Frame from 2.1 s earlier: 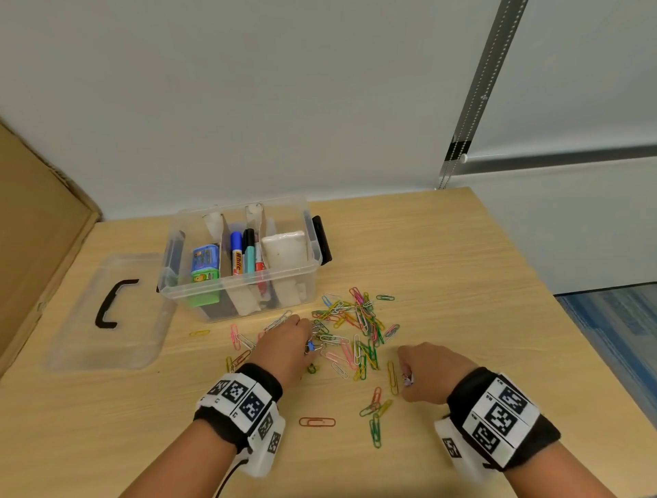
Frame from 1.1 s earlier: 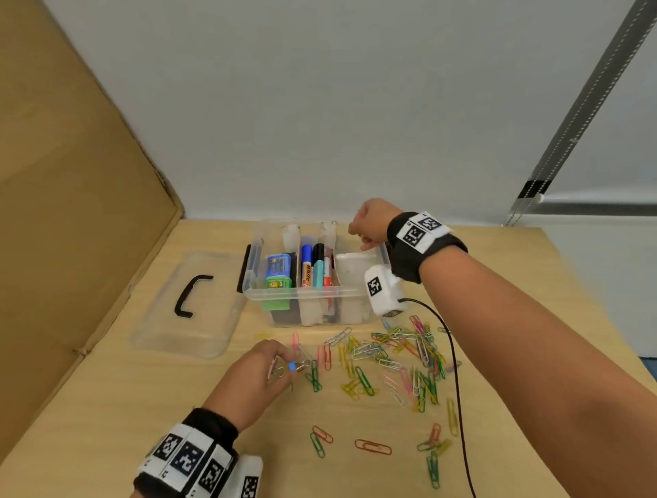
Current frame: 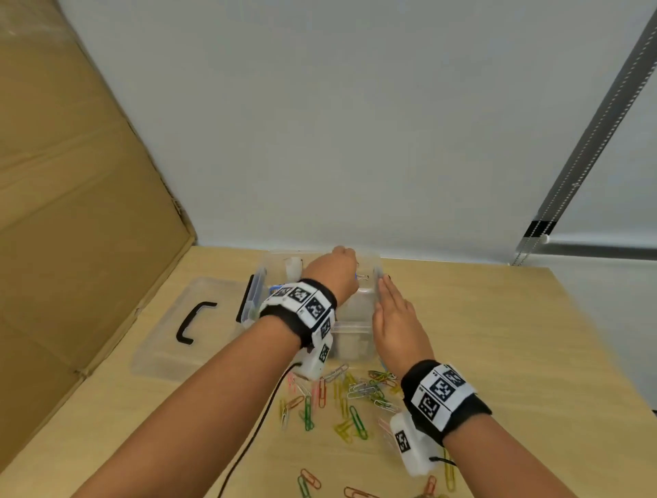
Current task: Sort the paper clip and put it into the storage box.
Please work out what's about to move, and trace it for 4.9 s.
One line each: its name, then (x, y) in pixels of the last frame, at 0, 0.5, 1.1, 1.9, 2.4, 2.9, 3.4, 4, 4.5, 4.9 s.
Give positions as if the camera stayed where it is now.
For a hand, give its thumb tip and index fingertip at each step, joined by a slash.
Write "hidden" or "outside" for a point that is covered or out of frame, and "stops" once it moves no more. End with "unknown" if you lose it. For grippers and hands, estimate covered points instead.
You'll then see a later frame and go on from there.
pile of coloured paper clips: (347, 398) (347, 398) (347, 398) (376, 409) (373, 412) (369, 419) (369, 431) (370, 444) stops
bunch of yellow, pink and green paper clips: hidden hidden hidden hidden hidden hidden hidden (389, 401) (398, 344) (362, 290)
bunch of green and yellow paper clips: hidden hidden hidden hidden hidden hidden hidden (337, 406) (313, 400) (304, 400)
left hand: (353, 277)/(350, 266) (353, 276)/(359, 262) (298, 410)/(308, 380) (325, 443)/(314, 388) (331, 440)/(329, 409) (339, 407)/(343, 370) (364, 437)/(361, 384) (345, 412)/(350, 403) (325, 409)/(329, 402) (316, 409)/(322, 400)
right hand: (377, 305)/(378, 273) (377, 304)/(379, 276) (386, 317)/(398, 287) (419, 463)/(433, 387) (395, 482)/(410, 413) (391, 430)/(406, 423) (380, 424)/(369, 381) (386, 404)/(379, 405) (389, 336)/(385, 332) (359, 282)/(354, 283)

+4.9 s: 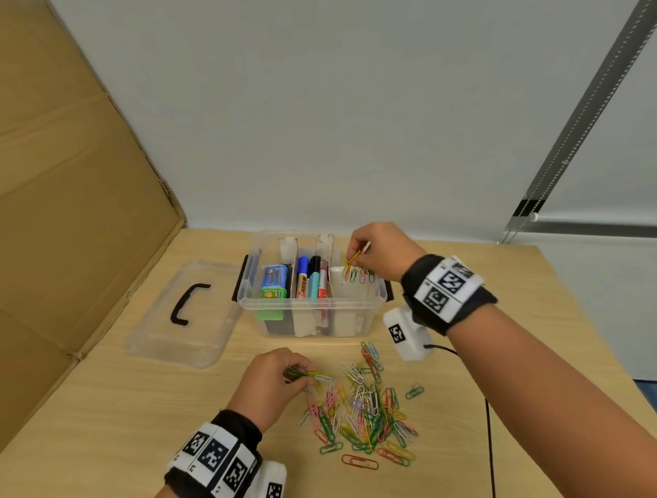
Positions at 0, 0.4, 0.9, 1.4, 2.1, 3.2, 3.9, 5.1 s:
pile of coloured paper clips: (362, 411) (362, 411) (362, 411) (362, 411) (358, 395) (353, 395) stops
bunch of green and yellow paper clips: (302, 374) (301, 373) (345, 277) hidden hidden hidden hidden hidden
left hand: (314, 382)/(320, 373) (314, 382)/(319, 374) (355, 279)/(357, 272) (364, 283)/(366, 267) (339, 407)/(353, 389) (309, 366)/(319, 356) (302, 374)/(313, 364) (354, 350)/(357, 346)
right hand: (355, 259)/(350, 260) (345, 275)/(339, 282) (381, 300)/(372, 279) (385, 310)/(390, 274) (366, 417)/(365, 386) (372, 274)/(363, 275) (351, 267)/(339, 268) (408, 323)/(398, 301)

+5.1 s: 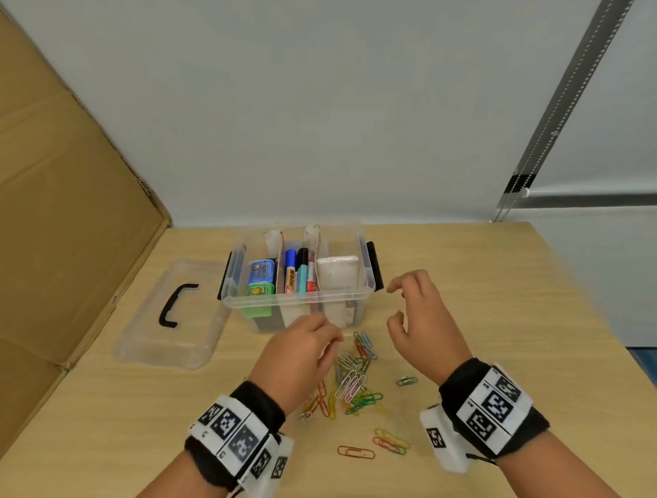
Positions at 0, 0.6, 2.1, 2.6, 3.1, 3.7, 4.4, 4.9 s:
pile of coloured paper clips: (351, 385) (350, 378) (341, 386) (341, 386) (341, 386) (324, 390) (330, 393) (344, 395)
bunch of white paper clips: hidden (342, 381) (295, 361) (334, 271) hidden hidden hidden hidden
bunch of pink and pale paper clips: hidden hidden hidden hidden hidden hidden (353, 373) (364, 303)
bunch of red and orange paper clips: hidden hidden hidden hidden hidden hidden (312, 381) (300, 351)
left hand: (342, 344)/(346, 339) (342, 382)/(342, 368) (303, 369)/(307, 362) (340, 274)/(340, 270) (350, 272)/(356, 262) (322, 414)/(322, 359) (309, 392)/(313, 385) (301, 360)/(301, 352)
right hand: (397, 312)/(386, 289) (362, 385)/(355, 369) (338, 270)/(331, 275) (363, 286)/(360, 265) (374, 301)/(379, 262) (336, 400)/(319, 364) (351, 377)/(345, 368) (349, 312)/(351, 313)

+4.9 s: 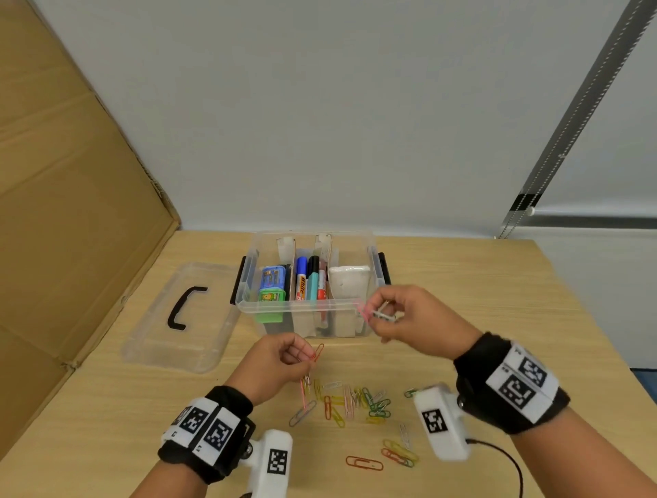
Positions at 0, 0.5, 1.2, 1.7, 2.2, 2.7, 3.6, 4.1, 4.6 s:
bunch of red and orange paper clips: (312, 357) (308, 365) (361, 267) hidden hidden hidden hidden hidden hidden
few yellow paper clips: hidden hidden hidden hidden hidden (341, 401) (354, 318) (353, 271) hidden
few green and yellow paper clips: hidden hidden hidden hidden hidden (377, 418) (398, 336) (366, 283) hidden
left hand: (312, 366)/(313, 359) (306, 377)/(306, 370) (361, 269)/(362, 265) (340, 337)/(340, 329) (349, 421)/(329, 374) (339, 400)/(341, 392) (347, 326)/(348, 322) (345, 277)/(348, 279) (337, 293)/(340, 289)
right hand: (365, 320)/(367, 322) (346, 285)/(335, 284) (381, 303)/(373, 279) (394, 332)/(399, 304) (380, 458)/(385, 409) (388, 414)/(377, 410) (394, 327)/(393, 323) (368, 269)/(360, 270) (374, 283)/(368, 279)

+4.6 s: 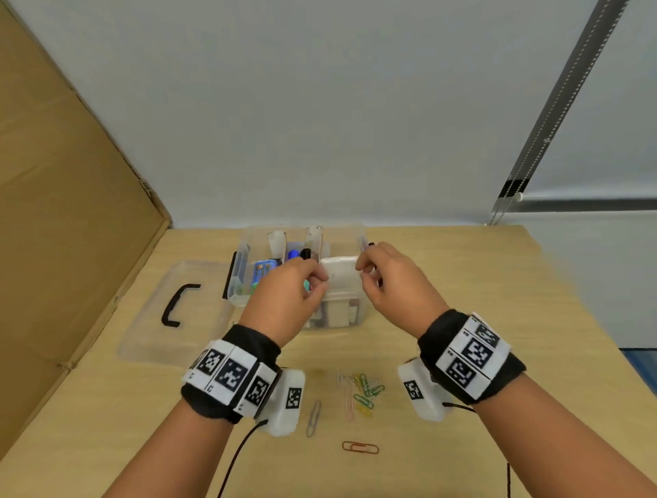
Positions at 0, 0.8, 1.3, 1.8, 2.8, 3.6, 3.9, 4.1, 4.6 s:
pile of coloured paper clips: (358, 392) (352, 391) (354, 392) (354, 392) (354, 392) (354, 392) (354, 392) (354, 392) (347, 382)
large red paper clip: (360, 448) (360, 448) (360, 448) (360, 448) (360, 448) (365, 428) (325, 378) (313, 389) hidden
bunch of green paper clips: hidden hidden (372, 377) (394, 384) (416, 384) (404, 451) (412, 423) (417, 404) hidden
bunch of silver and pink paper clips: hidden (317, 407) (295, 368) (302, 373) (316, 384) hidden hidden hidden hidden
left hand: (327, 283)/(330, 280) (318, 407)/(318, 398) (297, 349)/(306, 361) (321, 366)/(318, 355) (321, 371)/(331, 372) (367, 425)/(359, 427) (319, 376)/(333, 381) (313, 369)/(327, 370) (339, 390)/(329, 386)
right hand: (363, 272)/(357, 268) (370, 386)/(364, 377) (373, 387)/(374, 382) (373, 384)/(380, 385) (414, 357)/(411, 375) (404, 447)/(407, 441) (395, 441)/(405, 441) (412, 387)/(410, 395) (361, 402)/(367, 395)

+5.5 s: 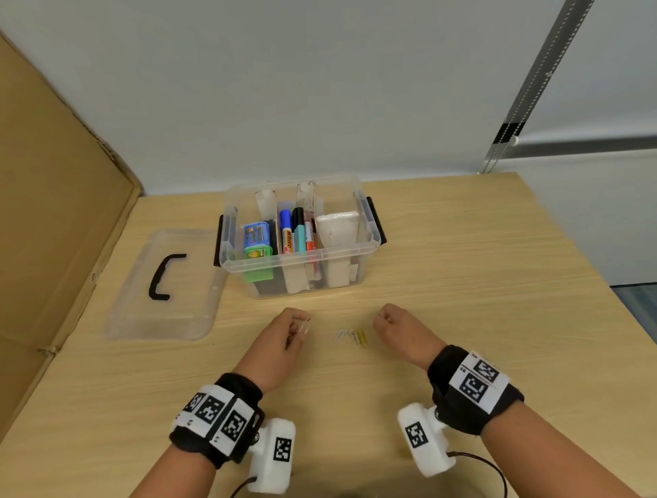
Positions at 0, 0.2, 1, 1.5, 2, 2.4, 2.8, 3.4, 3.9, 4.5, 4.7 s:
pile of coloured paper clips: (353, 336) (354, 335) (361, 334) (368, 329) (350, 238) hidden hidden hidden hidden hidden hidden
bunch of silver and pink paper clips: (301, 327) (284, 322) hidden hidden (253, 307) (245, 315) (243, 324) hidden hidden hidden hidden
left hand: (306, 327)/(313, 316) (282, 323)/(295, 319) (339, 324)/(334, 323) (340, 324)/(331, 325) (270, 304)/(269, 315) (258, 312)/(257, 325) (255, 320)/(254, 332) (338, 226)/(340, 223) (344, 219)/(352, 210) (147, 300)/(119, 286) (132, 306)/(98, 294)
right hand: (372, 318)/(376, 328) (350, 339)/(367, 327) (373, 338)/(366, 329) (372, 333)/(372, 337) (350, 234)/(352, 246) (332, 239)/(333, 237) (332, 214)/(330, 225) (366, 233)/(357, 207) (367, 235)/(360, 205) (250, 275)/(236, 241) (189, 316)/(170, 292)

